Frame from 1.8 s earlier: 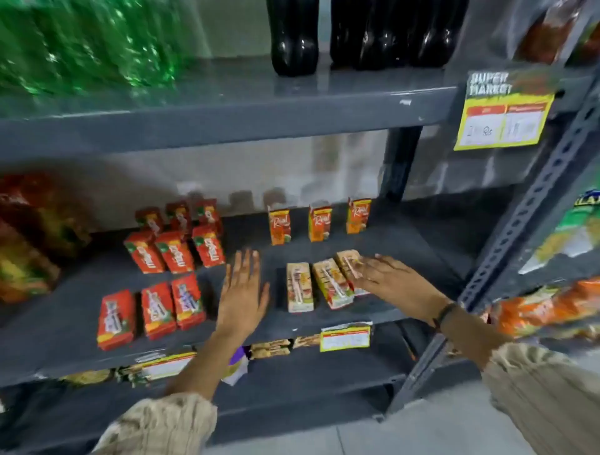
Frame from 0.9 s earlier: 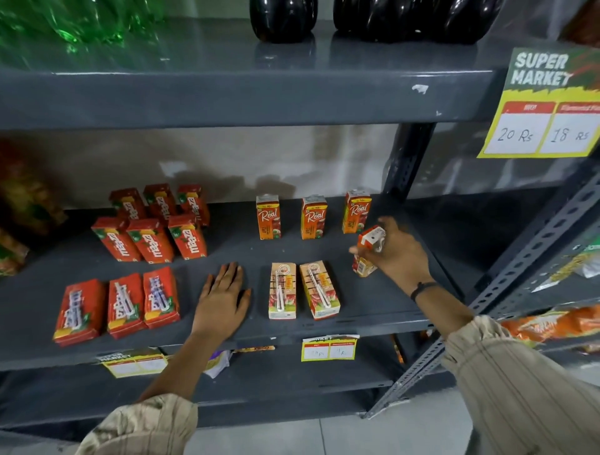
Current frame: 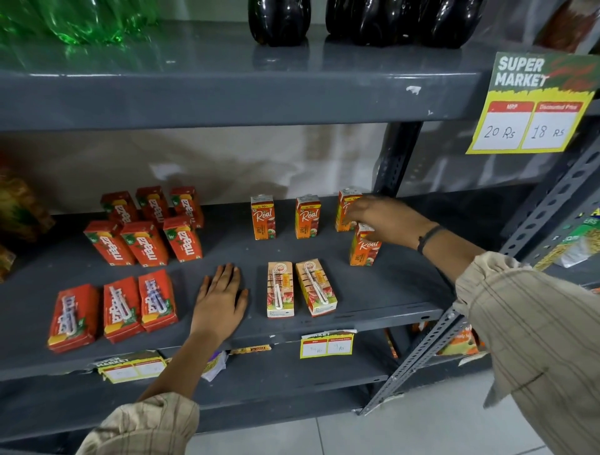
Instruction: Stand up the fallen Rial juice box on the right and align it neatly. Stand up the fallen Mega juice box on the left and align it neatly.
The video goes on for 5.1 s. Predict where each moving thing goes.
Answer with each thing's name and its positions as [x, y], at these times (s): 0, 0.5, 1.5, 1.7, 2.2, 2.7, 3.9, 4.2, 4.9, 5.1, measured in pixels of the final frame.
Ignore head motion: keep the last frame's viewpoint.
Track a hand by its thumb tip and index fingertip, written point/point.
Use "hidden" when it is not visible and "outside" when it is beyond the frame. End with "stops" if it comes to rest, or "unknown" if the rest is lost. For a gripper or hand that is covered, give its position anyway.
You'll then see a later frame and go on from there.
small orange Real juice box: [316, 286] [312, 283] [325, 250] [325, 252] [332, 247] stops
small orange Real juice box: [280, 289] [280, 289] [280, 289] [280, 289] [278, 294] [281, 264] [282, 252] stops
red Maaza juice box: [157, 299] [157, 299] [157, 299] [157, 299] [157, 299] [157, 299] [157, 299] [157, 299] [152, 274] [156, 278]
left hand: [244, 288]/[235, 265] [246, 288]/[235, 266] [244, 290]/[236, 266] [244, 289]/[236, 265] [242, 289]/[236, 266] [242, 288]/[236, 266] [210, 276]/[210, 246] [41, 297]/[32, 275] [59, 303]/[56, 281] [61, 304]/[59, 284]
right hand: [369, 234]/[346, 221] [325, 289]/[304, 276] [331, 244]/[312, 235] [331, 249]/[310, 236] [288, 288]/[267, 281] [258, 254]/[290, 227] [258, 232]/[252, 219] [203, 281]/[172, 281] [157, 287]/[169, 263] [157, 287]/[186, 271]

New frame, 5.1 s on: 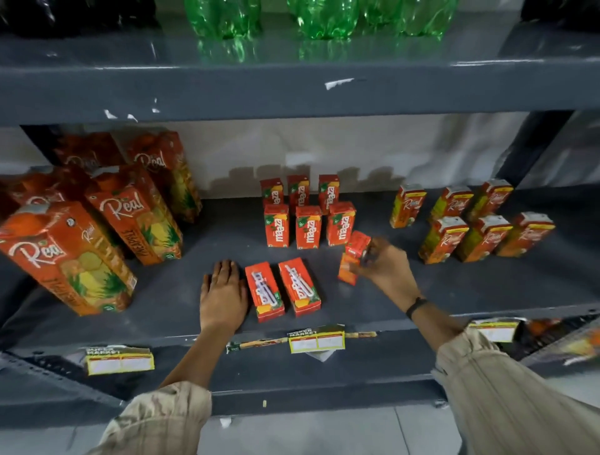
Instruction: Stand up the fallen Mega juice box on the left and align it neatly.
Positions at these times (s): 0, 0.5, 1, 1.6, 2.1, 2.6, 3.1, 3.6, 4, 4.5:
red Maaza juice box: [299, 285] [299, 285] [299, 285] [298, 257] [304, 270] [304, 265] [296, 264] stops
red Maaza juice box: [264, 291] [264, 291] [264, 291] [264, 291] [264, 291] [264, 291] [259, 279] [263, 271] [268, 262] [268, 260]
left hand: [241, 279]/[231, 261] [241, 279]/[233, 262] [242, 280]/[233, 262] [241, 279]/[233, 260] [241, 279]/[232, 261] [241, 279]/[233, 261] [229, 284]/[225, 267] [227, 283]/[225, 269] [229, 283]/[226, 265] [249, 294]/[229, 261]
right hand: [343, 267]/[360, 253] [354, 250]/[350, 231] [338, 257]/[313, 251] [293, 258]/[300, 228] [286, 244]/[319, 249] [320, 255]/[295, 238] [277, 310]/[259, 312] [228, 257]/[269, 237] [266, 247]/[253, 237] [386, 268]/[403, 242]

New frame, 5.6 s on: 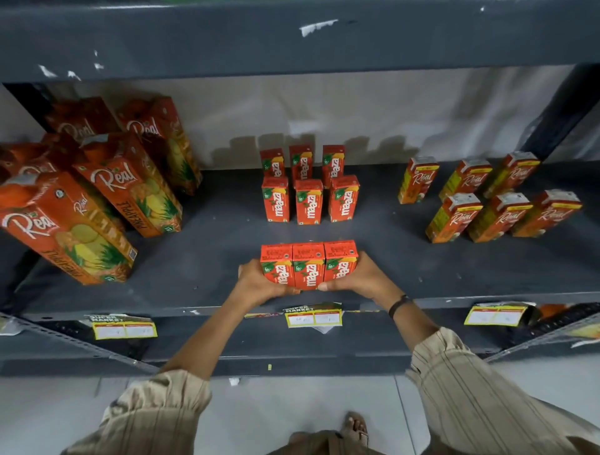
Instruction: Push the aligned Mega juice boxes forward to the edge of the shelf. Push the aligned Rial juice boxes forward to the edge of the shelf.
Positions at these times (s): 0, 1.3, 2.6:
small orange Real juice box: [547, 213] [547, 213] [521, 256]
small orange Real juice box: [499, 217] [499, 217] [488, 259]
small orange Real juice box: [453, 218] [453, 218] [459, 259]
left hand: [305, 291]/[292, 272] [465, 248]/[417, 200] [490, 286]/[452, 240]
right hand: [320, 288]/[322, 261] [541, 239]/[544, 215] [500, 285]/[492, 251]

